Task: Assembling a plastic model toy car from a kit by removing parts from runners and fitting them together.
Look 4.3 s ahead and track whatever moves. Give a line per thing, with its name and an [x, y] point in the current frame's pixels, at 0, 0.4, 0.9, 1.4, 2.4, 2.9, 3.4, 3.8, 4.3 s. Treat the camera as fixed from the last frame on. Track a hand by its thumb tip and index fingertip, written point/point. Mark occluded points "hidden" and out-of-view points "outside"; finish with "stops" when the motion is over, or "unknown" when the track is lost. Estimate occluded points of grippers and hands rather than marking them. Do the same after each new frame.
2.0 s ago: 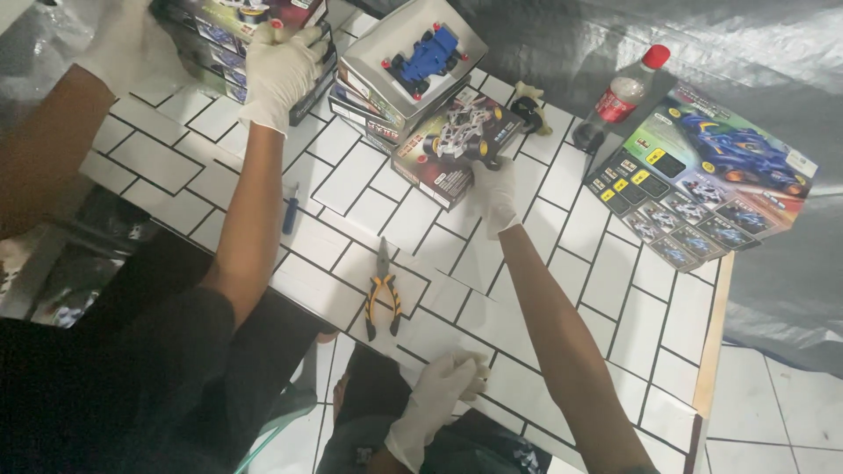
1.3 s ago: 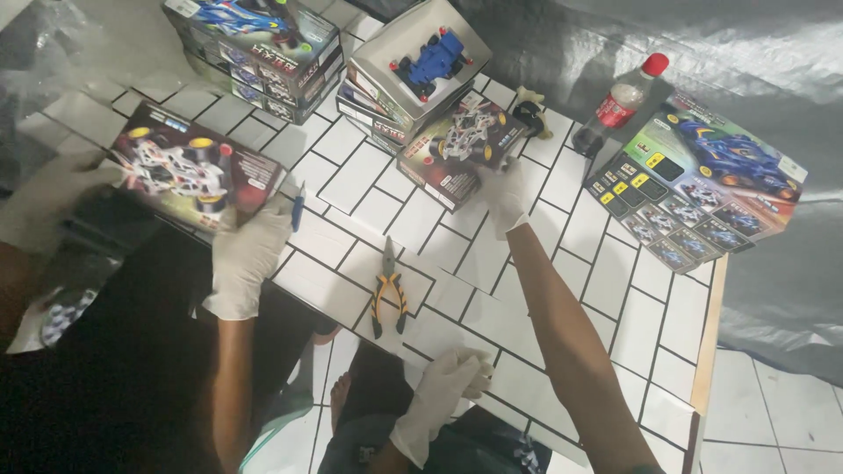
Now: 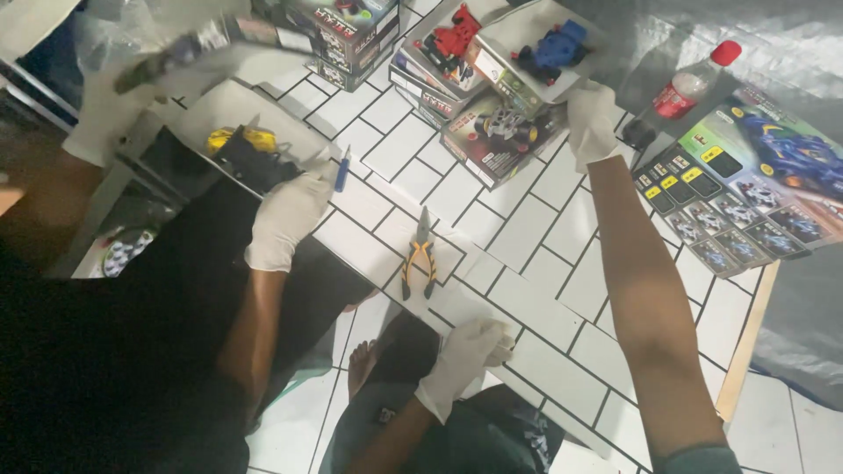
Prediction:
open cardboard kit box tray: [540, 55] [588, 99] [602, 246] [636, 331] [596, 316] stops
blue model toy car: [555, 49] [604, 89] [616, 233] [641, 341] [605, 331] stops
small red guide roller: hidden hidden [571, 254] [594, 348] [552, 320] stops
left hand: [500, 327]/[508, 330] [500, 324]/[504, 325] [383, 135]/[362, 116] [454, 281]/[460, 275] [535, 323]/[521, 283] [513, 355]/[499, 289] [509, 383]/[501, 294] [495, 387]/[496, 297] [493, 382]/[501, 298]
right hand: [569, 98]/[568, 93] [621, 145]/[617, 140] [647, 298]/[648, 274] [599, 377]/[623, 373] [600, 382]/[665, 357] [699, 420]/[730, 445] [710, 412]/[714, 445] [714, 411]/[722, 442] [707, 414]/[712, 449]

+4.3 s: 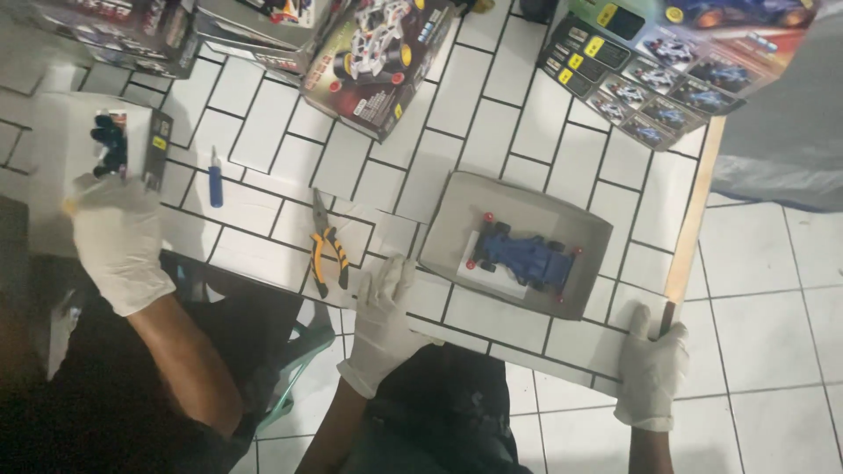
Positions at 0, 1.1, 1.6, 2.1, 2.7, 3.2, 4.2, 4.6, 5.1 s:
blue model toy car: [524, 257] [507, 245] [494, 243] [497, 242] [499, 240] [501, 240] [500, 242] [501, 244] [507, 258]
left hand: [435, 337]/[413, 259] [503, 259]/[506, 226] [486, 255]/[493, 223] [493, 256]/[496, 224] [488, 255]/[496, 222] [492, 255]/[499, 220] [497, 258]/[500, 222] [497, 259]/[501, 225] [538, 295]/[518, 248]
right hand: [645, 306]/[660, 333] [635, 313]/[634, 300] [533, 225]/[542, 224] [544, 234]/[560, 236] [518, 280]/[534, 285] [524, 287]/[531, 296] [531, 264]/[537, 270] [544, 234]/[542, 227] [506, 223]/[507, 212]

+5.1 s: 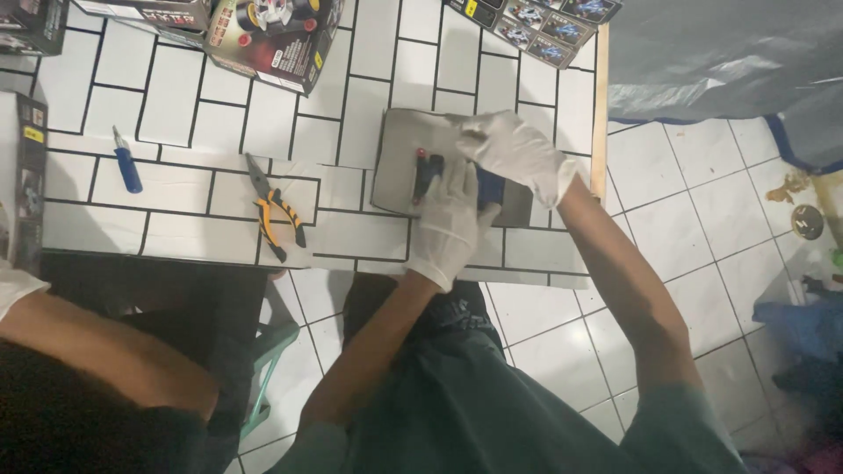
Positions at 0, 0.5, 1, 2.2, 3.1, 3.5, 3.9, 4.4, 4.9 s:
left hand: [499, 207]/[472, 171] [510, 215]/[476, 182] [509, 214]/[477, 169] [510, 217]/[474, 192] [504, 218]/[482, 202] [512, 217]/[478, 219] [513, 214]/[480, 221] [506, 216]/[484, 194] [464, 195]/[467, 164]
right hand: [457, 147]/[455, 139] [425, 146]/[436, 155] [412, 157]/[428, 151] [421, 183]/[425, 168] [437, 199]/[444, 191] [430, 208]/[430, 193] [437, 199]/[440, 195] [413, 162]/[412, 162] [504, 182]/[501, 175]

